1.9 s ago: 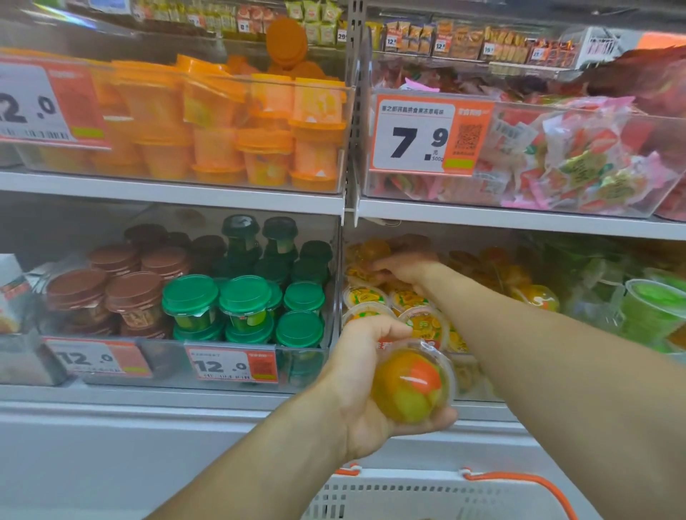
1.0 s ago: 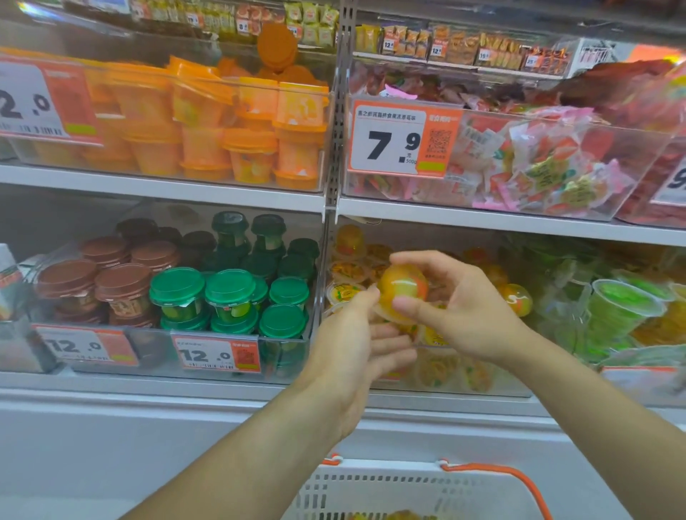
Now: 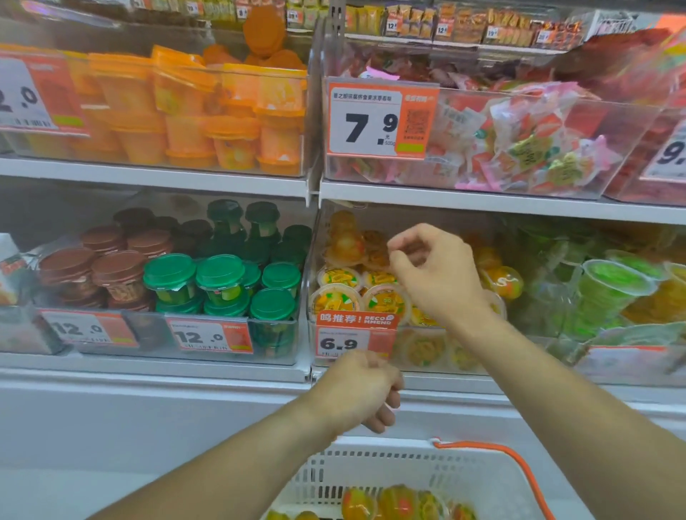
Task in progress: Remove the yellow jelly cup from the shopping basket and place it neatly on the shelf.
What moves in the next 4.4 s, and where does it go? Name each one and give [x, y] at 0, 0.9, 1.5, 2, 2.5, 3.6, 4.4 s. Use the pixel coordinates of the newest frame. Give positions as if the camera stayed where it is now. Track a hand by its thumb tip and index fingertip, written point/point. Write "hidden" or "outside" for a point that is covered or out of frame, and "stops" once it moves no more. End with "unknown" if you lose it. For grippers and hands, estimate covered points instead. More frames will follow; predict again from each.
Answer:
yellow jelly cup: hidden outside outside [375, 515] [443, 326] [343, 271] [343, 271]
yellow jelly cup: hidden outside outside outside [386, 373] [341, 360] [406, 247]
left hand: [395, 372]/[399, 387] outside outside outside [397, 340]/[415, 351] [316, 318]/[383, 338] [354, 332]/[400, 371]
right hand: [397, 252]/[389, 249] outside outside [364, 484]/[343, 501] [464, 315]/[421, 317] [372, 247]/[366, 248] [391, 254]/[424, 259]

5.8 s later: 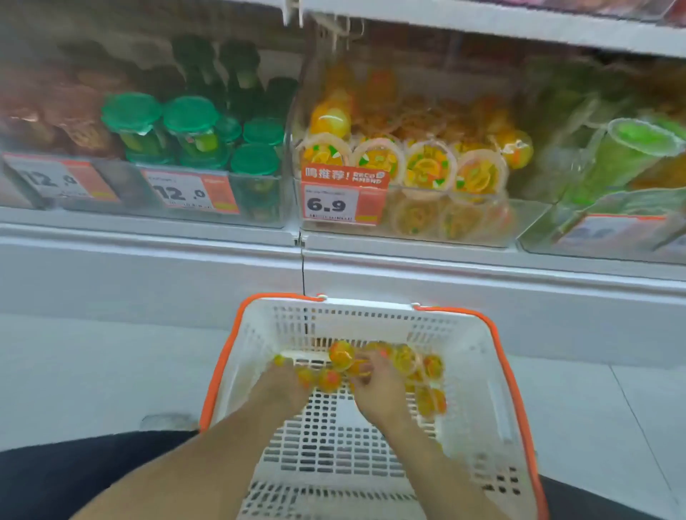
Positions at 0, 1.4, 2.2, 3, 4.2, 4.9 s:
yellow jelly cup: [361, 368] [419, 343] [393, 128] [383, 108] stops
yellow jelly cup: [282, 366] [367, 363] [380, 249] [373, 182] [383, 133] [381, 130]
left hand: [307, 384]/[293, 369] [405, 345]/[387, 371] [410, 210]/[383, 240] [422, 198]/[374, 144] [360, 228]/[355, 160] [316, 361]/[314, 359]
right hand: [355, 374]/[350, 358] [412, 356]/[405, 336] [380, 134]/[403, 124] [381, 184]/[370, 155] [399, 107]/[404, 153] [367, 336]/[376, 345]

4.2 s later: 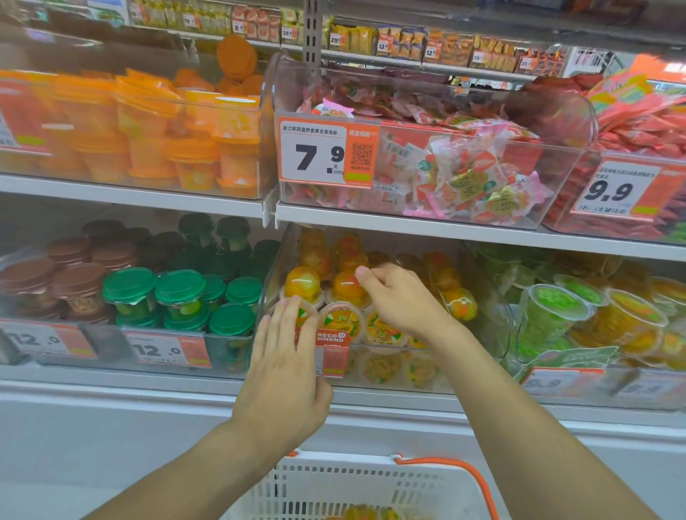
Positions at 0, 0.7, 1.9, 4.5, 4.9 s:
yellow jelly cup: hidden hidden outside [380, 249] [380, 249]
yellow jelly cup: hidden outside outside [332, 389] [333, 365]
left hand: [328, 375]/[324, 311] outside outside [339, 353]/[328, 369] [372, 360]/[342, 334]
right hand: [361, 266]/[370, 300] [341, 498]/[353, 509] outside [399, 261]/[395, 259] [411, 301]/[410, 285]

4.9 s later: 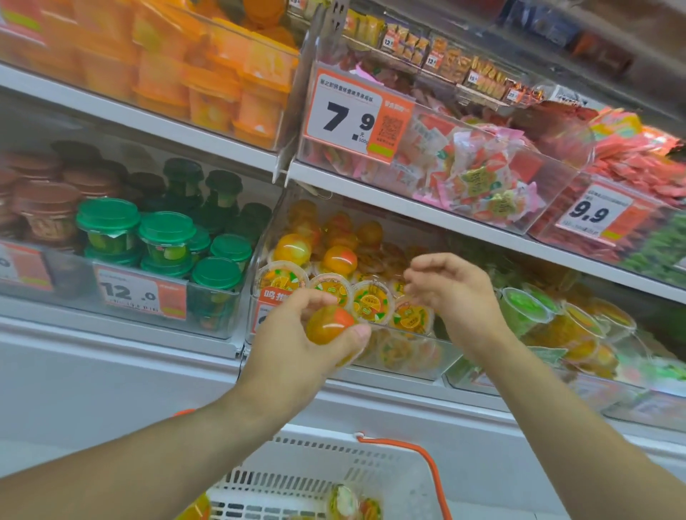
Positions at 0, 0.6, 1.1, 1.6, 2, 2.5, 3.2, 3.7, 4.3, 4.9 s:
yellow jelly cup: [331, 328] [394, 301] [377, 260] [375, 254] stops
yellow jelly cup: hidden hidden hidden hidden outside outside outside [359, 503] [421, 283] [380, 276]
yellow jelly cup: [195, 508] [195, 508] [195, 508] [195, 508] [195, 508] [198, 504] outside outside [344, 448] [348, 431]
left hand: [372, 328]/[342, 301] [357, 323]/[358, 270] [344, 353]/[346, 316] [344, 354]/[353, 351] [244, 487]/[239, 484] outside/[214, 497] outside [342, 514]/outside [378, 395]/[378, 416] [369, 378]/[378, 408]
right hand: [407, 282]/[409, 267] [371, 322]/[398, 270] [373, 266]/[386, 261] [425, 258]/[412, 249] [351, 472]/[345, 467] outside outside outside/[343, 502] [429, 261]/[421, 298] [386, 264]/[394, 275]

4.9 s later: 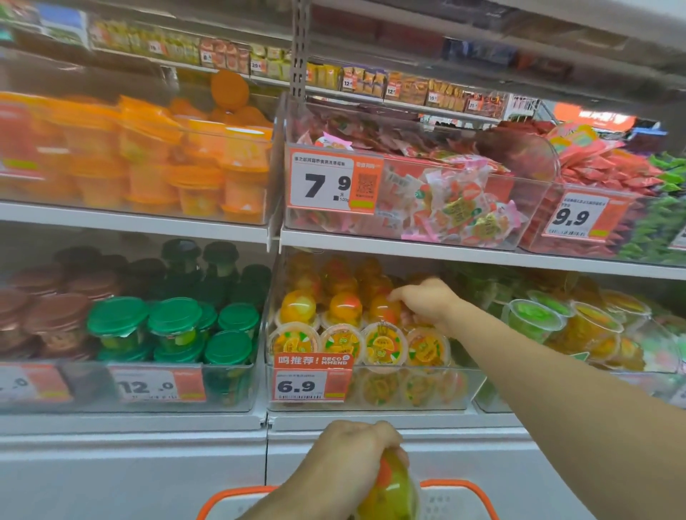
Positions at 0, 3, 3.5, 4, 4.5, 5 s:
yellow jelly cup: [386, 491] hidden hidden [396, 269] stops

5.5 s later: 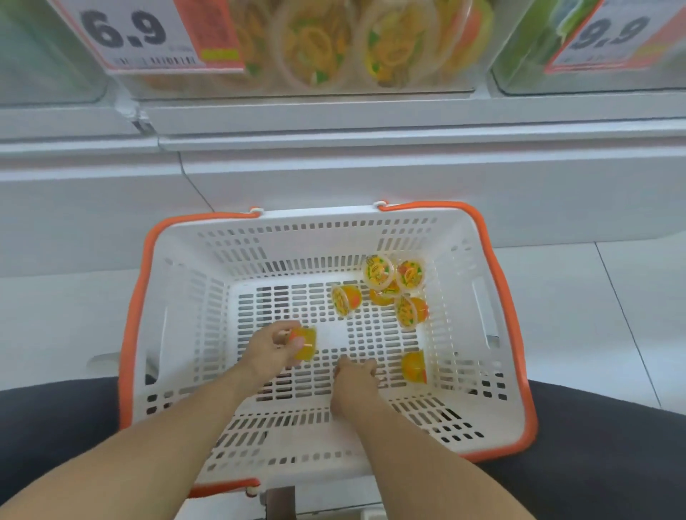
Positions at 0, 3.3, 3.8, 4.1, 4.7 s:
yellow jelly cup: [302, 343] [343, 22] outside outside outside
left hand: [301, 340]/[301, 328] outside/[392, 43] unknown
right hand: [342, 401]/[343, 375] outside outside outside outside

